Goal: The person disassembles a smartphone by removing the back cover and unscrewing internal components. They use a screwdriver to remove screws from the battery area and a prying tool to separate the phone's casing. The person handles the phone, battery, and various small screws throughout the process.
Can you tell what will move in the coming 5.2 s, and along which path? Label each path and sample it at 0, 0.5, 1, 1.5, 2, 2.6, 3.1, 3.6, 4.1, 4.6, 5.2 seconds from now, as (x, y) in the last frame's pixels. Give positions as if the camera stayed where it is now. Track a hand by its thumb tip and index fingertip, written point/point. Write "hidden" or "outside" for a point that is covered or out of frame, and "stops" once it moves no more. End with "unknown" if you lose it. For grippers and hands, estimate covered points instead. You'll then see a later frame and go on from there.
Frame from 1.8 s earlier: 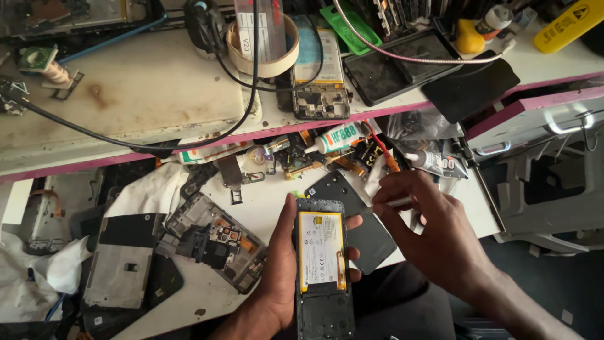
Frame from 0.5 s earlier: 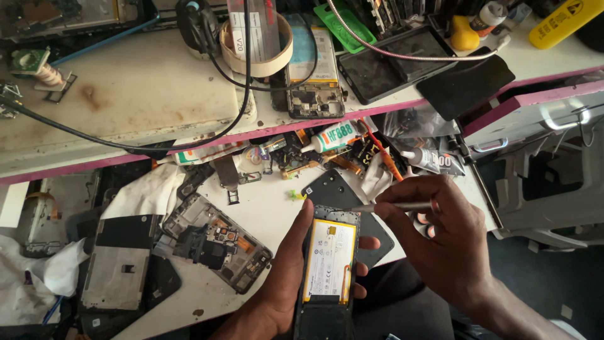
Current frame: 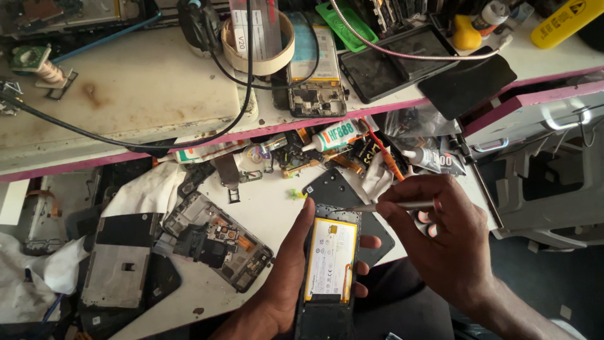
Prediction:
silver precision screwdriver: (394, 206) (401, 213) (389, 202) (387, 199) (381, 202) (384, 202) (395, 199) (393, 204) (390, 203) (390, 204) (395, 205)
left hand: (302, 198)/(364, 222) (312, 209)/(353, 208) (305, 207)/(353, 210) (305, 205)/(352, 208) (304, 204)/(350, 208) (304, 204)/(350, 206) (294, 201)/(345, 216) (282, 194)/(343, 207) (283, 193)/(344, 206) (286, 194)/(345, 206) (300, 198)/(361, 219)
right hand: (384, 210)/(401, 193) (382, 214)/(401, 207) (376, 212)/(391, 190) (379, 206)/(390, 187) (384, 212)/(385, 186) (381, 212)/(391, 193) (388, 205)/(401, 188) (380, 211)/(388, 196) (383, 209)/(391, 194) (382, 209)/(392, 194) (389, 209)/(407, 192)

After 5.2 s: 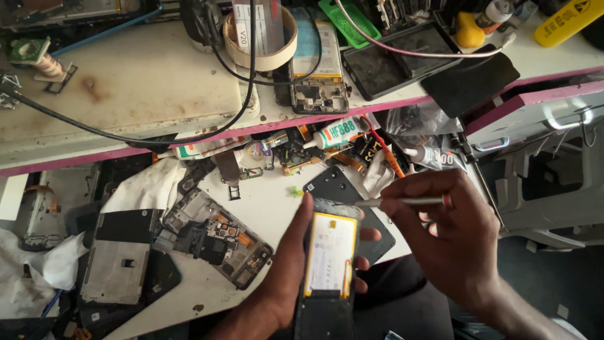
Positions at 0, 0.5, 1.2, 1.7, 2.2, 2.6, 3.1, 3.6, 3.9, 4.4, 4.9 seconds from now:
opened smartphone with yellow-edged battery: (329, 269) (335, 275) (336, 274) (339, 278) (340, 281) (339, 283) (344, 289) (339, 285) stops
silver precision screwdriver: (396, 202) (397, 211) (396, 210) (401, 215) (385, 210) (389, 215) (392, 215) (382, 214) (393, 214) (377, 213) (376, 214)
left hand: (300, 194)/(361, 216) (306, 201)/(370, 225) (307, 201)/(368, 227) (318, 208)/(369, 237) (314, 208)/(366, 235) (315, 208)/(363, 236) (321, 211)/(363, 213) (315, 209)/(361, 227) (321, 214)/(361, 221) (319, 217)/(361, 227) (316, 215)/(361, 226)
right hand: (389, 206)/(408, 189) (386, 218)/(406, 199) (386, 216)/(404, 197) (386, 217)/(405, 204) (382, 221)/(394, 201) (384, 220)/(396, 210) (385, 211)/(399, 207) (379, 219)/(386, 210) (387, 209)/(396, 212) (375, 226)/(381, 207) (372, 219)/(379, 202)

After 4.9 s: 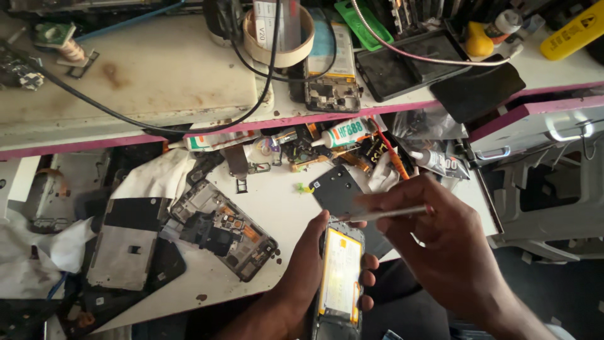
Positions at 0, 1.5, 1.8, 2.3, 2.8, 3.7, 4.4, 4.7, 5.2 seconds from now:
opened smartphone with yellow-edged battery: (341, 288) (336, 281) (330, 277) (341, 289) (332, 283) (316, 259) (327, 209) (370, 266) (358, 291)
silver precision screwdriver: (384, 213) (394, 207) (410, 206) (373, 245) (385, 219) (430, 273) (455, 258) (470, 255) (445, 235)
left hand: (322, 214)/(365, 227) (320, 209)/(364, 223) (316, 205)/(355, 218) (333, 219)/(370, 248) (317, 216)/(353, 235) (280, 183)/(339, 197) (231, 168)/(302, 168) (287, 190)/(340, 231) (328, 222)/(393, 273)
right hand: (379, 218)/(387, 202) (395, 205)/(399, 189) (403, 200)/(403, 186) (356, 242)/(351, 221) (369, 224)/(370, 213) (364, 235)/(362, 241) (398, 225)/(399, 220) (424, 206)/(429, 210) (425, 172)/(415, 193)

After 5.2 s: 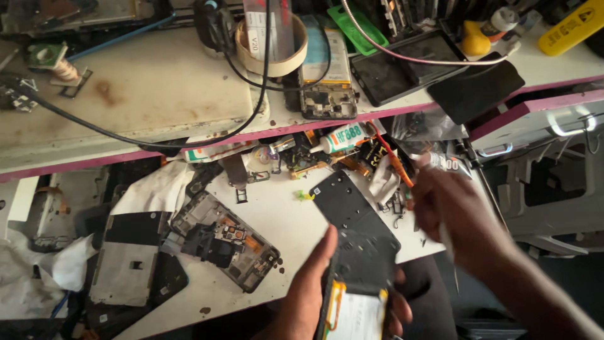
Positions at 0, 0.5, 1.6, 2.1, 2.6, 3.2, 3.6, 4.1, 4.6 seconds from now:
opened smartphone with yellow-edged battery: (359, 297) (324, 269) (329, 272) (328, 271) (325, 268) (323, 266) stops
silver precision screwdriver: (445, 236) (440, 241) (396, 230) (401, 227) (393, 221) (393, 214) (389, 209) (386, 214) (399, 211)
left hand: (327, 228)/(394, 277) (270, 198)/(350, 221) (283, 206)/(349, 225) (283, 204)/(348, 225) (280, 201)/(344, 222) (276, 197)/(340, 218) stops
right hand: (423, 173)/(413, 194) (419, 227)/(479, 219) (393, 237)/(417, 222) (393, 226)/(414, 214) (382, 218)/(404, 213) (383, 218)/(400, 205) (378, 219)/(398, 196) (389, 227)/(390, 193) (407, 206)/(409, 193)

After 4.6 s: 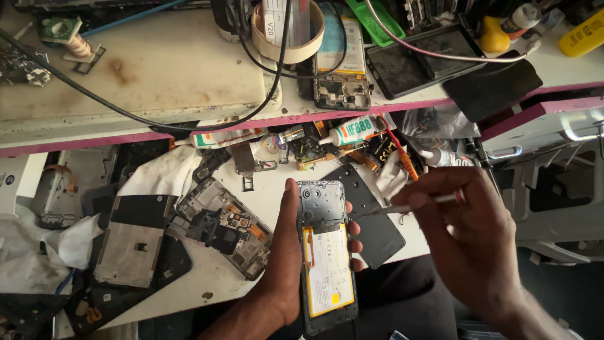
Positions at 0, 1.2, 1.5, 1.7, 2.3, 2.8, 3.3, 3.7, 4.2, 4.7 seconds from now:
opened smartphone with yellow-edged battery: (327, 255) (333, 267) (324, 259) (321, 256) (328, 260) (338, 267) stops
silver precision screwdriver: (411, 205) (378, 246) (384, 220) (380, 206) (430, 183) (424, 202) (425, 203) (423, 202) (410, 203) (411, 200)
left hand: (285, 184)/(351, 211) (309, 192)/(362, 235) (296, 187)/(345, 221) (293, 185)/(340, 220) (295, 186)/(354, 219) (304, 190)/(370, 224) (303, 192)/(372, 225) (310, 198)/(365, 204) stops
right hand: (419, 200)/(421, 187) (364, 250)/(364, 231) (374, 223)/(372, 211) (375, 214)/(372, 205) (430, 173)/(439, 167) (415, 205)/(461, 190) (413, 204)/(461, 192) (419, 196)/(448, 192) (404, 207)/(418, 196) (409, 205)/(421, 191)

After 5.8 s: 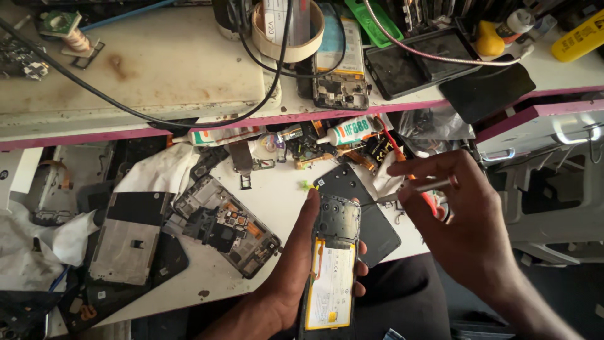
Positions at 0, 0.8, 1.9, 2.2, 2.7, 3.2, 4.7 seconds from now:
opened smartphone with yellow-edged battery: (332, 270) (330, 267) (319, 264) (317, 262) (327, 264) (339, 273) (344, 280)
silver precision screwdriver: (412, 191) (413, 195) (382, 207) (394, 203) (422, 193) (425, 207) (416, 233)
left hand: (305, 194)/(358, 226) (303, 193)/(357, 221) (299, 190)/(337, 227) (292, 188)/(335, 224) (297, 187)/(350, 221) (310, 194)/(367, 231) (324, 206)/(365, 207)
right hand: (402, 195)/(411, 172) (416, 192)/(433, 175) (373, 211)/(373, 204) (384, 196)/(381, 198) (416, 195)/(449, 177) (417, 206)/(466, 193) (392, 217)/(417, 219)

